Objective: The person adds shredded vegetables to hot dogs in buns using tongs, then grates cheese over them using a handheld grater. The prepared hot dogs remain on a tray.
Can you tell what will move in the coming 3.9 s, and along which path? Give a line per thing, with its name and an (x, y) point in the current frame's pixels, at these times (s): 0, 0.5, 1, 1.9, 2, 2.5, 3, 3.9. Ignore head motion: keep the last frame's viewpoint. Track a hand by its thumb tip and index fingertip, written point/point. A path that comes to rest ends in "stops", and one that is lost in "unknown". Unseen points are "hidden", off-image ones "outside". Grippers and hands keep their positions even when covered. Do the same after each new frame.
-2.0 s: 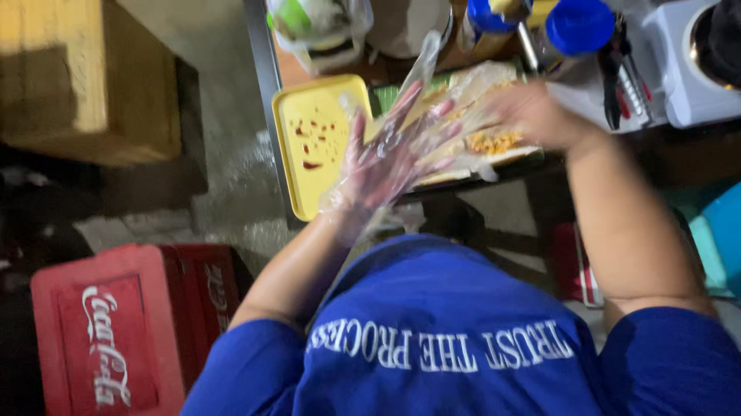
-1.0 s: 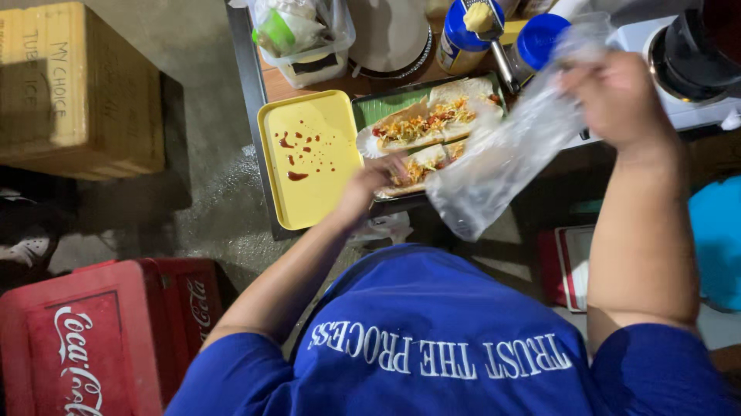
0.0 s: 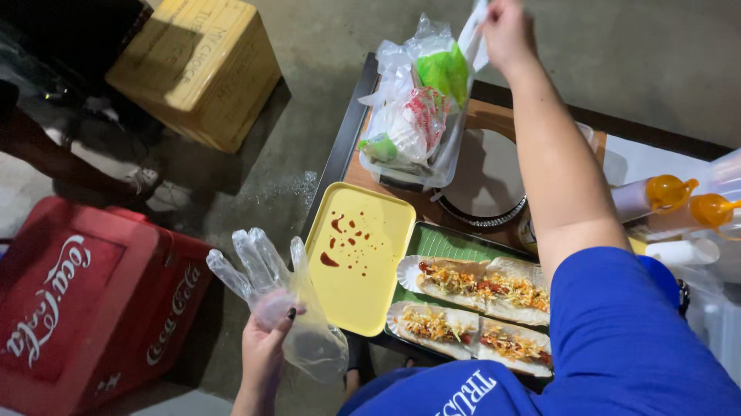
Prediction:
white paper tissue: (472, 35) (497, 32) (536, 27) hidden hidden hidden outside hidden
left hand: (291, 314)/(284, 294) (260, 313)/(253, 286) (216, 349)/(203, 314) (316, 294)/(318, 259) (323, 305)/(326, 271) (311, 362)/(305, 321) (360, 367)/(357, 315) (487, 335)/(489, 297)

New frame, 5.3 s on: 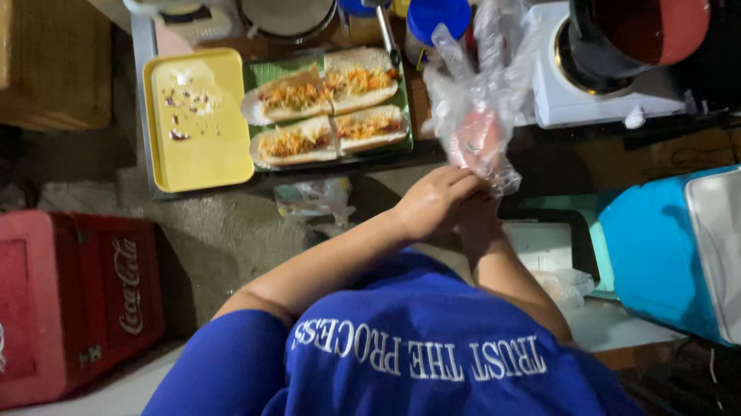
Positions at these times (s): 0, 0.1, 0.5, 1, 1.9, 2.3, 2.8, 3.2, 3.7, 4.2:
left hand: (469, 201)/(480, 184) (472, 202)/(479, 189) (486, 225)/(498, 208) (465, 204)/(485, 185) (480, 205)/(489, 194) (457, 116)/(438, 79) (445, 71)/(437, 79) (480, 195)/(476, 171) (485, 212)/(488, 201) (484, 230)/(498, 217)
right hand: (493, 150)/(492, 111) (496, 143)/(500, 104) (479, 138)/(469, 102) (481, 159)/(481, 107) (492, 156)/(494, 119) (501, 153)/(470, 126) (500, 171)/(464, 144) (530, 168)/(505, 129) (533, 159)/(508, 127) (576, 118)/(578, 77)

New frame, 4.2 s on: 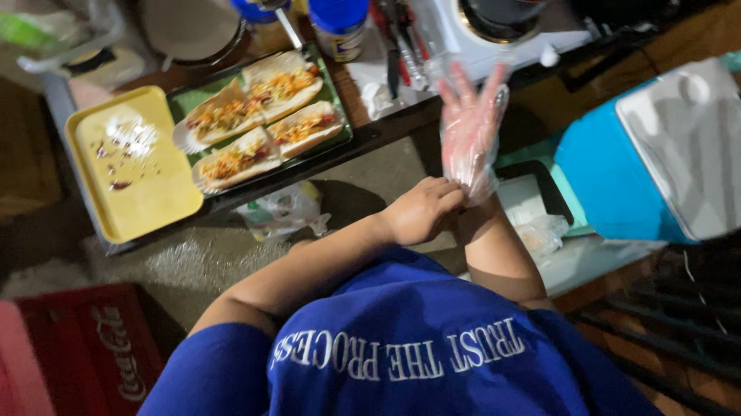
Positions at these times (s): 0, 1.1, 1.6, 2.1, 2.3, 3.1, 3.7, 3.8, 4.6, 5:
metal handheld grater: (281, 14) (281, 14) (287, 19) (230, 91) (275, 93) (280, 86) (282, 89) (285, 83) (273, 74) (278, 91)
chunk of yellow cheese: hidden outside outside (300, 42) (295, 61) (327, 87) (325, 85) (330, 81) (305, 88) (324, 84)
left hand: (452, 220)/(461, 205) (311, 102)/(308, 95) (326, 62)/(333, 69) (267, 166)/(262, 141) (277, 147)/(282, 144) (292, 139)/(303, 142) (326, 139)/(326, 138) (328, 147)/(328, 144) (301, 137)/(302, 138) (303, 144)/(304, 137)
right hand: (501, 101)/(496, 61) outside outside (299, 30)/(294, 27) (288, 72)/(291, 56) (334, 69)/(342, 70) (317, 81)/(325, 81) (324, 72)/(332, 73) (301, 86)/(308, 84) (317, 82)/(323, 80)

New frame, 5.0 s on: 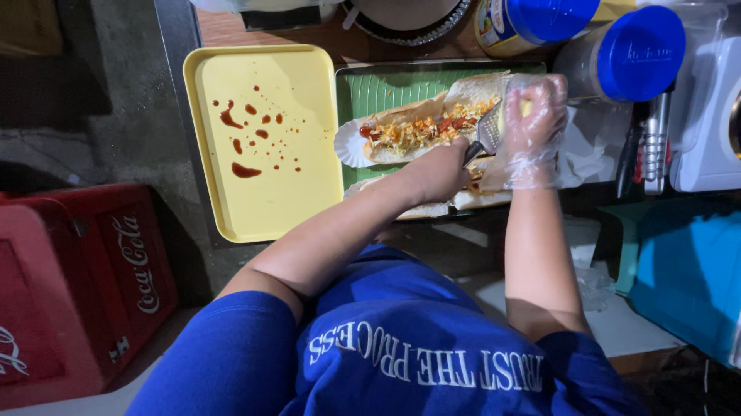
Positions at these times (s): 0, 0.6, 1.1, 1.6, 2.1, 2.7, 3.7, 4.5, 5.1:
metal handheld grater: (496, 125) (485, 131) (470, 129) (474, 131) (482, 131) (484, 132) (497, 122) (501, 122) (503, 125)
chunk of yellow cheese: (523, 109) (503, 117) (479, 114) (490, 124) (506, 113) (480, 126) (503, 115) (508, 113) (500, 112)
left hand: (463, 170)/(461, 154) (451, 169)/(453, 157) (445, 167)/(441, 156) (448, 166)/(449, 152) (443, 170)/(443, 160) (451, 163)/(457, 146) (448, 149)/(449, 144) (446, 151)/(454, 139) (450, 150)/(456, 138)
right hand: (509, 94)/(522, 99) (491, 104)/(505, 107) (483, 99)/(492, 99) (478, 120)/(484, 111) (498, 105)/(508, 101) (492, 110)/(497, 90) (501, 89)/(500, 77) (515, 78)/(513, 58) (510, 87)/(506, 71)

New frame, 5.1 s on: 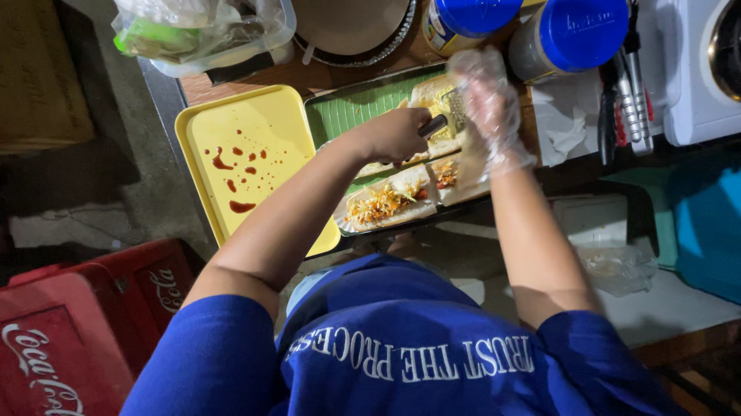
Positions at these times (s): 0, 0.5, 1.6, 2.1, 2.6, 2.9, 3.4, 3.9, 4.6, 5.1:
metal handheld grater: (454, 111) (468, 101) (379, 139) (372, 147) (373, 141) (371, 144) (383, 135) (395, 136) (384, 140) (388, 141)
chunk of yellow cheese: (465, 102) (470, 91) (380, 127) (374, 134) (379, 130) (378, 144) (402, 127) (404, 129) (382, 131) (384, 133)
left hand: (421, 147)/(427, 135) (443, 125)/(445, 123) (360, 172)/(366, 153) (355, 177)/(362, 156) (348, 181)/(358, 159) (350, 176)/(361, 157) (352, 179)/(362, 160) (351, 184)/(364, 168) (359, 180)/(369, 160) (361, 183)/(369, 154)
right hand: (470, 76)/(462, 62) (482, 68)/(470, 54) (377, 107)/(361, 99) (371, 116)/(350, 108) (377, 111)/(360, 112) (360, 156)/(352, 145) (389, 111)/(384, 109) (414, 115)/(399, 86) (383, 123)/(375, 109) (390, 128)/(379, 115)

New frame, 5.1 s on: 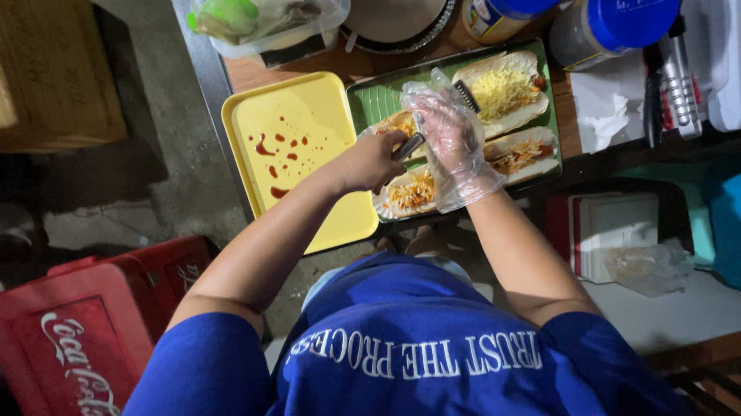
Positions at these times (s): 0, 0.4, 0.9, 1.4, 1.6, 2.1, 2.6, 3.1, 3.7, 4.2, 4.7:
metal handheld grater: (428, 129) (423, 129) (419, 121) (402, 134) (397, 139) (461, 104) (454, 112) (441, 118) (429, 97) stops
chunk of yellow cheese: (425, 122) (421, 121) (419, 111) (395, 130) (402, 125) (469, 97) (467, 99) (437, 119) (411, 112) stops
left hand: (401, 172)/(408, 143) (392, 167)/(400, 149) (393, 161)/(397, 140) (373, 177)/(380, 157) (368, 182)/(376, 159) (434, 136)/(441, 122) (417, 151)/(424, 135) (402, 160)/(408, 137) (381, 165)/(386, 138) stops
right hand: (430, 118)/(421, 104) (435, 100)/(433, 77) (418, 103)/(413, 81) (387, 133)/(373, 115) (395, 117)/(382, 107) (458, 84)/(449, 71) (449, 99)/(440, 77) (505, 101)/(460, 84) (509, 99)/(502, 91) (453, 121)/(450, 124) (499, 114)/(491, 101)

